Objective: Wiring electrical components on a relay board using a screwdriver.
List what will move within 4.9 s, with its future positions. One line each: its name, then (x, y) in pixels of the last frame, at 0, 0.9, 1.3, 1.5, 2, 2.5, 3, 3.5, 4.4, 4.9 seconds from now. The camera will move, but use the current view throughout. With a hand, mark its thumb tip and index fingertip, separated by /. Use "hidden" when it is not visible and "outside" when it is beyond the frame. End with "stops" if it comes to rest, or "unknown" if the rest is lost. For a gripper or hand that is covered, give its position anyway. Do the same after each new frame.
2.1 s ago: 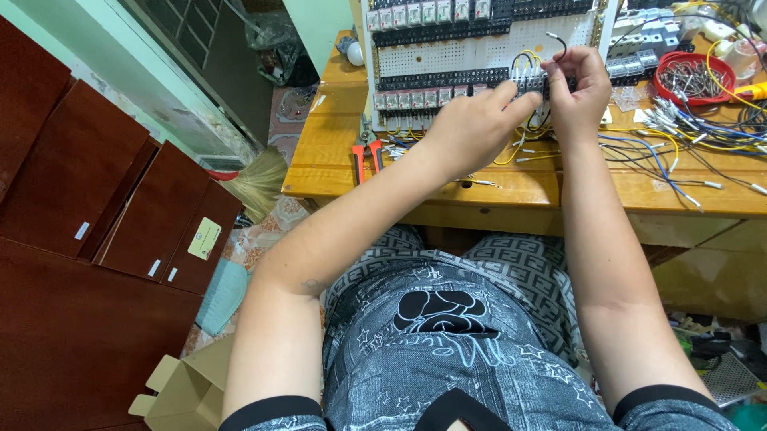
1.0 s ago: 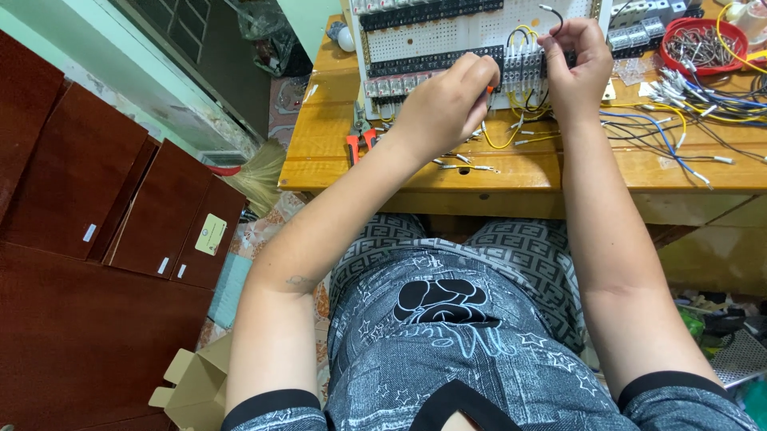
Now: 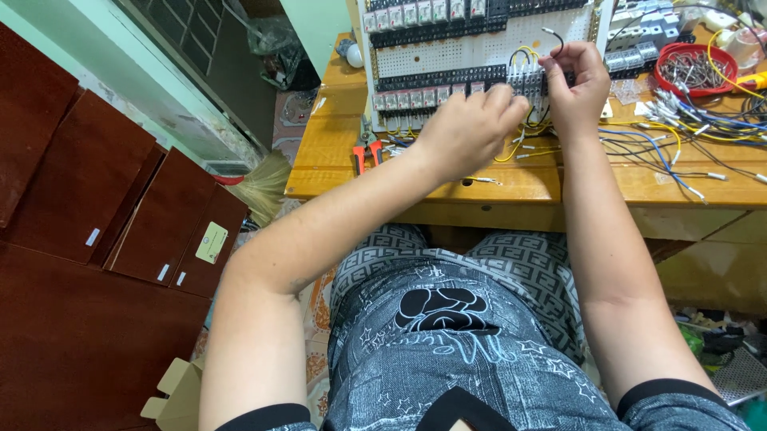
left hand: (498, 126)/(512, 107) (514, 116)/(535, 86) (503, 118)/(520, 75) (497, 102)/(495, 89) (483, 107)/(480, 97) (494, 117)/(499, 116) (504, 118)/(512, 115) (513, 129)/(541, 80) (475, 113)/(490, 103) (466, 116)/(486, 105)

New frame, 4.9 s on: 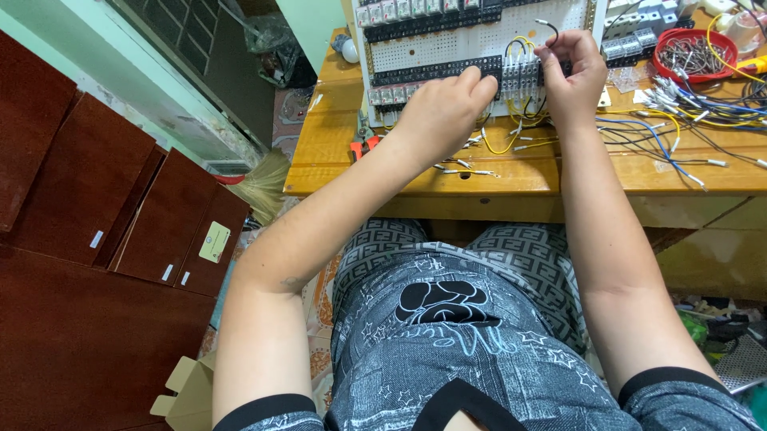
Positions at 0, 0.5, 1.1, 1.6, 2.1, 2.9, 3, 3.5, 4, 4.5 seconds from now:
left hand: (462, 107)/(481, 95) (477, 100)/(490, 93) (501, 105)/(517, 87) (498, 99)/(507, 86) (497, 96)/(487, 88) (467, 103)/(475, 101) (469, 112)/(489, 102) (494, 105)/(487, 98) (495, 109)/(504, 96) (493, 116)/(479, 107)

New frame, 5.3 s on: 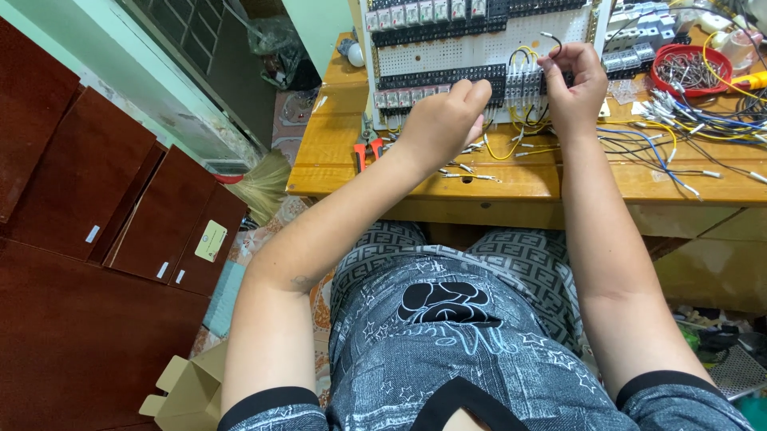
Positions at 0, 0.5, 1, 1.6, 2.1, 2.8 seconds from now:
left hand: (478, 116)/(477, 99) (472, 114)/(481, 110) (485, 111)/(492, 109) (469, 104)/(487, 87) (490, 103)/(488, 77) (478, 118)/(465, 104)

